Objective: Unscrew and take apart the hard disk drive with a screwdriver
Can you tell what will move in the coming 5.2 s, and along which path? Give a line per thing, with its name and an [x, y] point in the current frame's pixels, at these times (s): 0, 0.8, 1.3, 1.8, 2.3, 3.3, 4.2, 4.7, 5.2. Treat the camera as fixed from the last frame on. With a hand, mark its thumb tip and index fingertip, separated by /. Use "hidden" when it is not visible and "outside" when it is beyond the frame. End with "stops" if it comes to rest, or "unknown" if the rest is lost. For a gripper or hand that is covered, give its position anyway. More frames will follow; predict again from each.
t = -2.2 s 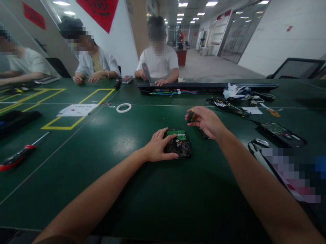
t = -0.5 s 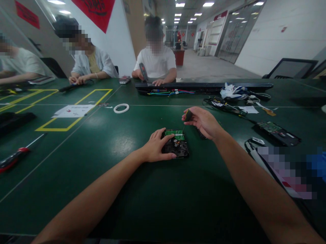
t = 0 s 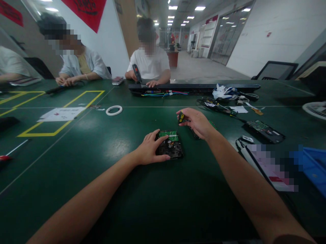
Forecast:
right hand: [182, 111]/[178, 114] [183, 109]/[179, 110] [181, 110]/[178, 110] [181, 109]/[180, 107] [180, 115]/[178, 106] [179, 117]/[177, 110] [182, 115]/[180, 109] stops

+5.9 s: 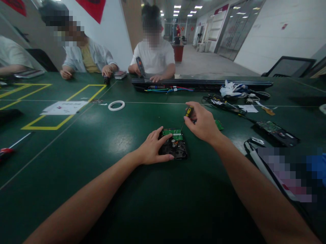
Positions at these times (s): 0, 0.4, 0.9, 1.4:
black and yellow screwdriver: [187, 116] [188, 115] [188, 115] [193, 111]
right hand: [187, 117]/[185, 103] [185, 117]/[184, 103] [184, 117]/[186, 105] [190, 112]/[191, 99]

